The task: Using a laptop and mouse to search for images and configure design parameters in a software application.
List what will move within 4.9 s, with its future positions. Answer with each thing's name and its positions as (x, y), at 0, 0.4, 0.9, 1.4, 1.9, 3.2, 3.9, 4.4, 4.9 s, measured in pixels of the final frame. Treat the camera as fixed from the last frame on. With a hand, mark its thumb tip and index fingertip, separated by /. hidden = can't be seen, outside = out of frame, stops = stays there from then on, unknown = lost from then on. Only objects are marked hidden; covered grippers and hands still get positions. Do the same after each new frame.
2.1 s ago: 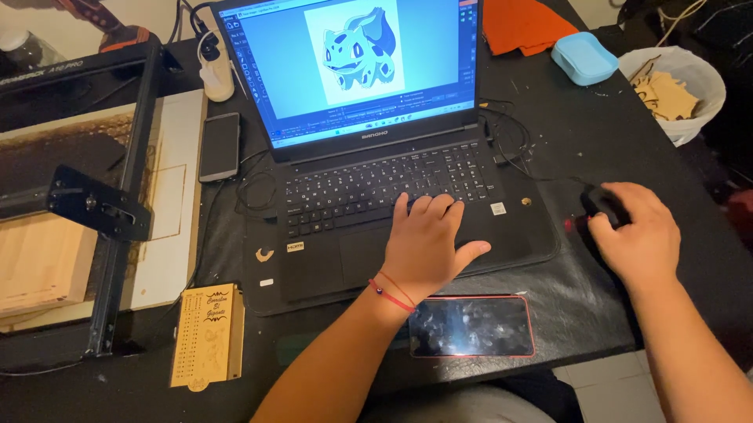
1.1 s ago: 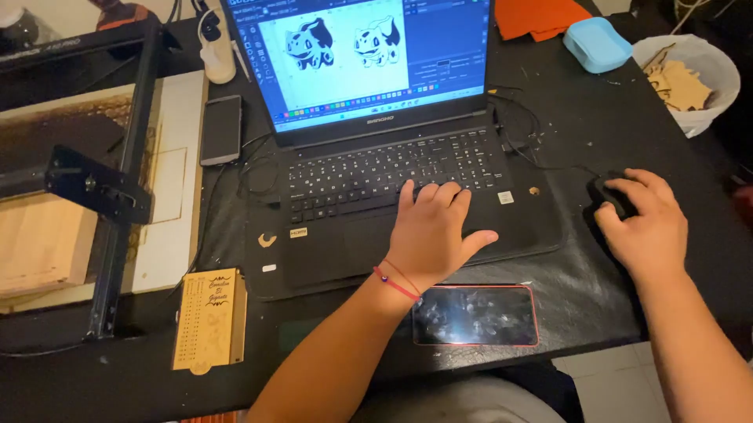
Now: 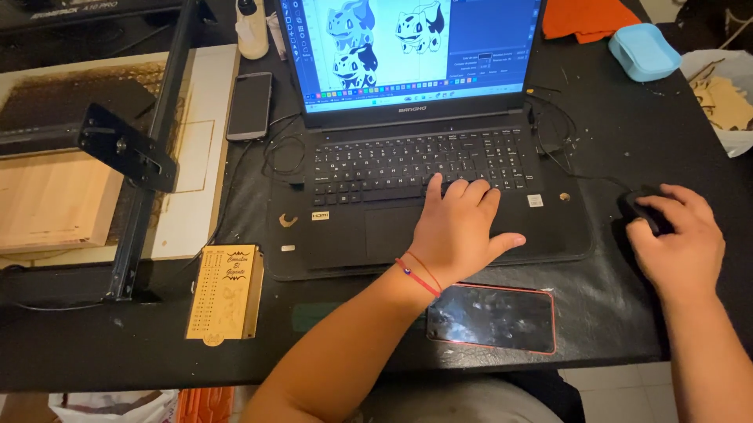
black wired computer mouse: (651, 215) (652, 215) (652, 214) (666, 216) (660, 217) (648, 221) stops
left hand: (521, 239)/(490, 204) (521, 239)/(490, 203) (519, 236)/(490, 205) (524, 189)/(496, 149) (508, 192)/(483, 158) (376, 196)/(361, 166) stops

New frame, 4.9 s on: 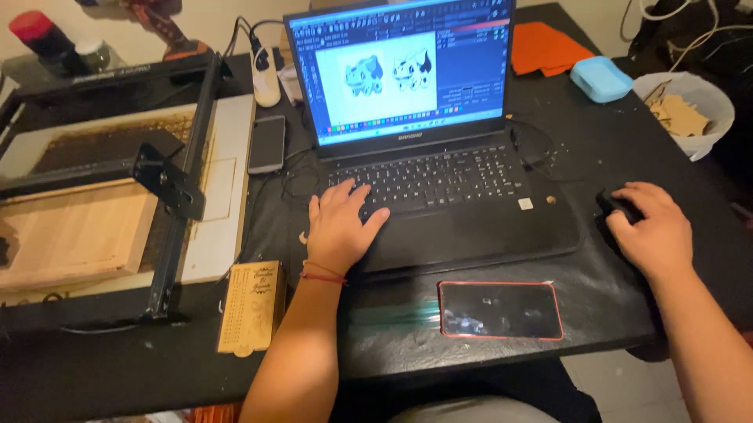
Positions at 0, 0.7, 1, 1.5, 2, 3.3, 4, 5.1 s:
black wired computer mouse: (626, 210) (625, 210) (626, 209) (631, 209) (613, 220) (613, 220) (619, 214) (628, 210)
left hand: (384, 212)/(367, 188) (384, 212)/(368, 189) (382, 209)/(364, 186) (333, 217)/(348, 183) (329, 219)/(340, 185) (335, 210)/(335, 180) (362, 205)/(347, 183) (367, 206)/(352, 187)
right hand: (618, 215)/(614, 197) (618, 216)/(615, 197) (619, 213)/(617, 194) (621, 208)/(622, 194) (490, 205)/(491, 180) (488, 178)/(491, 154) (610, 214)/(612, 196) (616, 212)/(616, 198)

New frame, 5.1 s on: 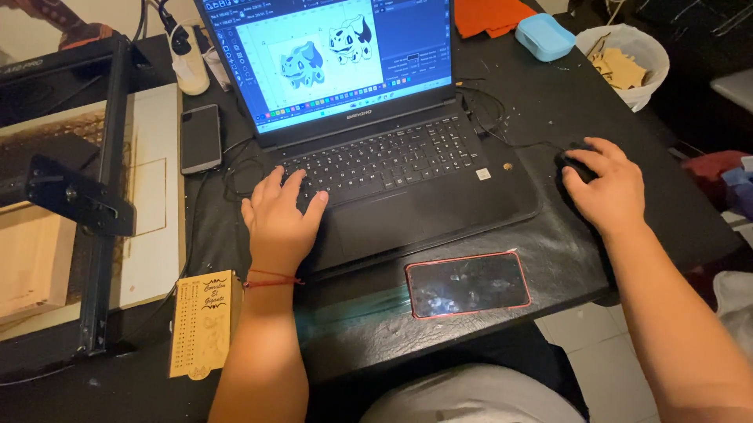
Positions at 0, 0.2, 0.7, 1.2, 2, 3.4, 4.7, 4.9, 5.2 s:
right hand: (570, 171)/(569, 157) (569, 171)/(569, 157) (569, 170)/(569, 157) (570, 169)/(570, 157) (570, 170)/(570, 155) (565, 171)/(572, 145) (575, 167)/(588, 147) stops

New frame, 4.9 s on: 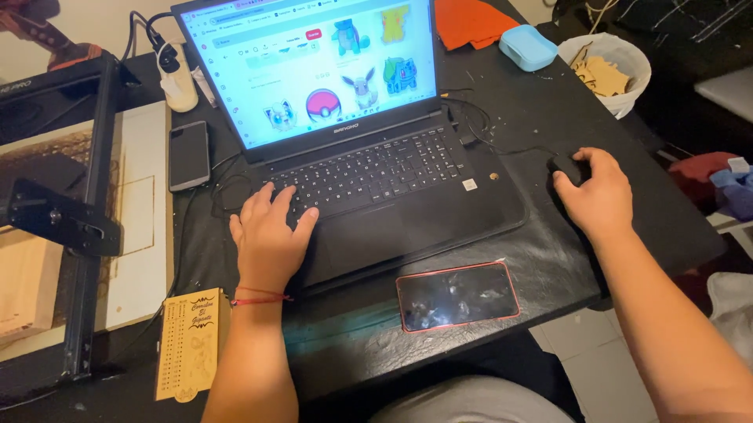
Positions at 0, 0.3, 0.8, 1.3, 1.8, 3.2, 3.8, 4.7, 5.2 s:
right hand: (560, 175)/(577, 157) (559, 178)/(572, 158) (561, 175)/(578, 159) (562, 176)/(570, 156) (562, 176)/(573, 157) (552, 179)/(561, 161) (549, 181)/(552, 164) (548, 182)/(551, 159) (555, 183)/(564, 158)

